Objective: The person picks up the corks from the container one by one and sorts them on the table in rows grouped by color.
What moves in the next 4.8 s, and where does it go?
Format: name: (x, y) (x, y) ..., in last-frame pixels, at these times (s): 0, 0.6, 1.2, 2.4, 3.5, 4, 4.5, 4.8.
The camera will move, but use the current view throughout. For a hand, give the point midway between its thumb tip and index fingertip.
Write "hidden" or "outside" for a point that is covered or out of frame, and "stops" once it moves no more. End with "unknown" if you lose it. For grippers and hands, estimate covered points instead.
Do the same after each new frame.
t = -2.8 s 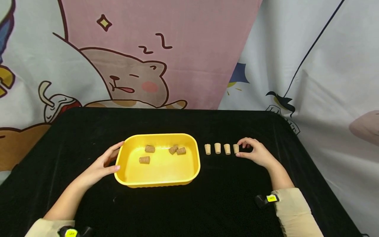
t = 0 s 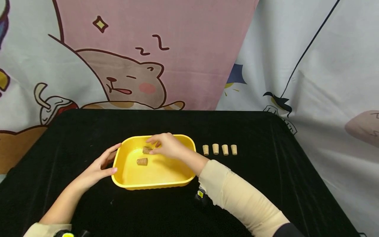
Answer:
dark brown cork: (147, 151) (146, 150) (146, 151) (148, 136) (196, 145) (206, 154) (208, 159) (208, 160)
right hand: (151, 148) (151, 151) (151, 152) (154, 137) (202, 150) (212, 159) (213, 164) (213, 165)

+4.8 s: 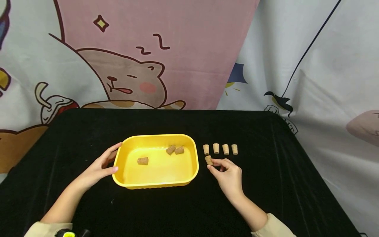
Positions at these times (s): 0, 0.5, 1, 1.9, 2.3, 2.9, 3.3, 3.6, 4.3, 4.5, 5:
right hand: (214, 165) (212, 166) (211, 168) (212, 164) (204, 159) (188, 149) (184, 144) (184, 145) (184, 150) stops

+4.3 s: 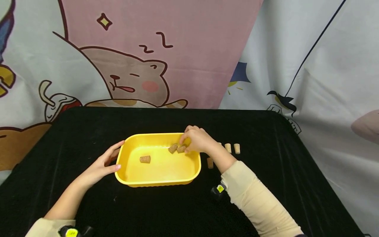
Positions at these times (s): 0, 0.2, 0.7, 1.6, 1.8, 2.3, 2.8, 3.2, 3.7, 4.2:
dark brown cork: (181, 149) (181, 149) (181, 150) (186, 141) (190, 142) (200, 148) (213, 153) (219, 155) (221, 160) (221, 162)
right hand: (186, 149) (186, 150) (185, 151) (191, 143) (194, 144) (205, 150) (218, 154) (224, 156) (225, 161) (225, 163)

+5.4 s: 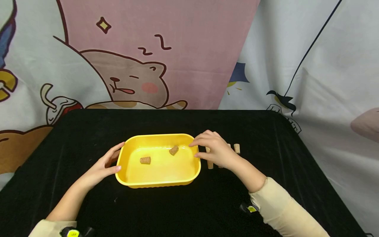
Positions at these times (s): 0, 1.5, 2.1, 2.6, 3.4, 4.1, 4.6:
dark brown cork: (174, 151) (173, 151) (173, 151) (173, 150) (172, 150) (176, 139) (187, 137)
right hand: (196, 152) (176, 151) (175, 148) (177, 150) (177, 149) (181, 140) (193, 139)

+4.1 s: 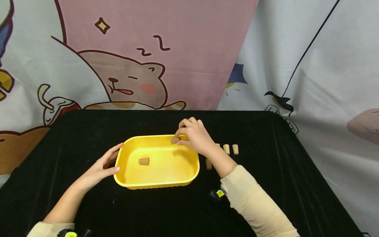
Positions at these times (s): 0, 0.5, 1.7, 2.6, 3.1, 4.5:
dark brown cork: (175, 140) (186, 137) (224, 154) (230, 161) stops
right hand: (180, 141) (192, 139) (230, 157) (235, 161) (234, 162) (197, 154)

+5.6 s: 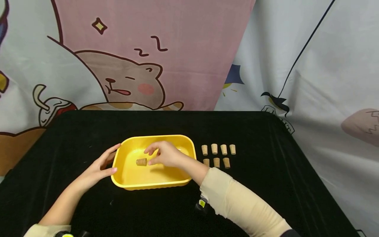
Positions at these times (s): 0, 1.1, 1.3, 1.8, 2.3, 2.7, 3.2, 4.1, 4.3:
dark brown cork: (142, 162) (141, 162) (142, 162) (143, 156) (154, 151) (173, 152) (202, 150) (234, 152) (237, 154)
right hand: (150, 158) (147, 163) (147, 162) (149, 155) (160, 150) (180, 150) (210, 148) (241, 148) (244, 150)

